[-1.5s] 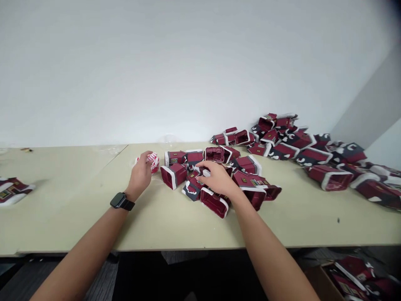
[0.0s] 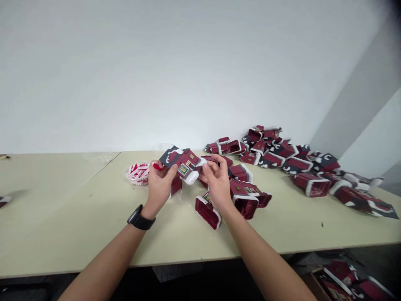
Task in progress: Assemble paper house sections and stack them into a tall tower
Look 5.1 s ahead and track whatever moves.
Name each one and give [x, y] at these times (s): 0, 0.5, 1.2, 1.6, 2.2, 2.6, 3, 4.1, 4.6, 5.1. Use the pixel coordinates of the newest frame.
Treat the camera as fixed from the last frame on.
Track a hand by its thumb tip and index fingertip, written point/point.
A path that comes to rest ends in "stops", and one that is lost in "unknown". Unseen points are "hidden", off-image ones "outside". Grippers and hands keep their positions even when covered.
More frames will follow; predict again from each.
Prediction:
maroon paper house with snowy roof: [182, 164] [186, 176] [195, 169] [191, 172] [190, 174] stops
red and white striped awning piece: [157, 166] [167, 167] [180, 170] [185, 170] [187, 171] [186, 172] [182, 172] [185, 176] stops
left hand: [177, 164]/[164, 167] [180, 166]/[173, 170] [174, 171]/[182, 166] [183, 174]/[187, 169] [182, 174]/[188, 170] [180, 173]/[188, 173] [185, 173]/[170, 154] [187, 176]/[183, 164] stops
right hand: [203, 164]/[211, 158] [189, 176]/[190, 173] [193, 171]/[197, 170] [190, 175]/[195, 175] [188, 177]/[194, 177] [187, 178]/[189, 174] [187, 179]/[189, 170] stops

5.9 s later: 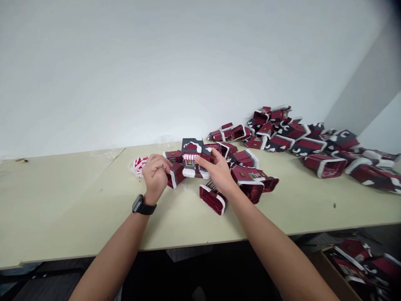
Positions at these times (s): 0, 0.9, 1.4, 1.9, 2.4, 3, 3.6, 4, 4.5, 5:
maroon paper house with snowy roof: [195, 158] [195, 158] [193, 159] [190, 158] [175, 148] [180, 149] [186, 151] [191, 152] [188, 147] [84, 144]
left hand: [164, 162]/[169, 173] [178, 161]/[178, 147] [183, 161]/[177, 148] [186, 163]/[177, 153] [167, 155]/[153, 150] [170, 157]/[153, 150] [173, 157]/[156, 150] [172, 158]/[156, 151] [168, 158]/[153, 150] [83, 156]/[63, 159]
right hand: [195, 157]/[199, 153] [195, 157]/[199, 153] [193, 159]/[196, 154] [188, 168]/[194, 153] [221, 141]/[218, 151] [215, 145]/[226, 156] [218, 162]/[219, 160] [219, 166]/[219, 167] [224, 168]/[224, 169] [224, 168]/[222, 168]

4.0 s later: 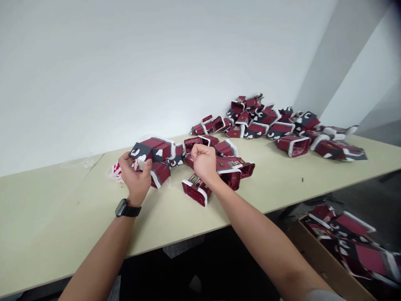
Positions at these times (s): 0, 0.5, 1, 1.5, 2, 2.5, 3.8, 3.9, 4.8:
maroon paper house with snowy roof: [153, 151] [146, 147] outside [1, 206] outside outside hidden hidden hidden
maroon paper house with snowy roof: [160, 174] [160, 174] [160, 174] [160, 174] [160, 174] [160, 174] [160, 174] [160, 174] [148, 184]
left hand: [150, 158]/[133, 153] [147, 159]/[130, 153] [47, 170]/[20, 177] [63, 189]/[43, 193] [67, 191]/[46, 190] [68, 194]/[36, 194] [53, 210]/[54, 208] [55, 206]/[56, 199] [152, 190]/[141, 188]

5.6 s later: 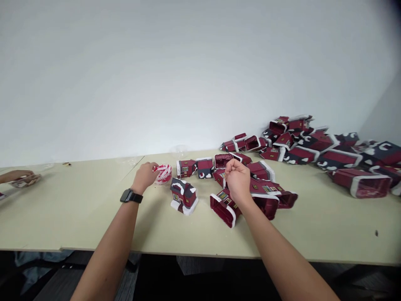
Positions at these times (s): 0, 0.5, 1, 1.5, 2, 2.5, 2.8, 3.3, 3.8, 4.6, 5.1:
maroon paper house with snowy roof: [184, 196] [184, 196] [182, 198] [192, 171] [196, 165] [194, 167] [193, 168] [192, 169] [195, 170] [195, 178] [194, 175]
red and white striped awning piece: hidden hidden hidden [169, 166] [182, 168] [183, 168] [182, 169] [184, 172] [188, 174] [189, 178] [191, 177]
left hand: [158, 171]/[159, 169] [159, 170]/[162, 168] [167, 167]/[167, 162] [171, 167]/[174, 170] [188, 171]/[187, 176] [190, 170]/[189, 176] [189, 170]/[189, 176] [189, 170]/[189, 178] [190, 169]/[190, 182] [194, 175]/[194, 168] [193, 175]/[191, 167]
right hand: [229, 176]/[229, 173] [213, 177]/[209, 175] [181, 200]/[171, 185] [195, 171]/[192, 159] [199, 169]/[194, 156] [196, 173]/[189, 161] [196, 174]/[188, 162] [197, 175]/[187, 163] [197, 176]/[188, 164] [194, 181]/[190, 169] [193, 179]/[191, 164]

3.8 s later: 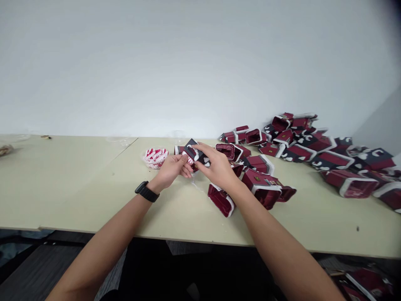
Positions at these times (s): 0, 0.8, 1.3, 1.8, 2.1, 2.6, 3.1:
maroon paper house with snowy roof: [195, 156] [195, 164] [195, 161] [192, 161] [184, 154] [188, 161] [183, 155]
maroon paper house with snowy roof: [221, 198] [221, 198] [221, 198] [221, 198] [221, 198] [222, 195] [208, 195]
left hand: [192, 154]/[189, 168] [196, 161]/[194, 153] [195, 161]/[191, 152] [194, 164]/[190, 153] [188, 156]/[180, 147] [191, 162]/[183, 154] [188, 155]/[178, 151]
right hand: [198, 162]/[190, 148] [196, 167]/[192, 153] [194, 164]/[194, 149] [193, 167]/[192, 147] [208, 153]/[206, 139] [227, 205]/[218, 194] [213, 226]/[202, 214]

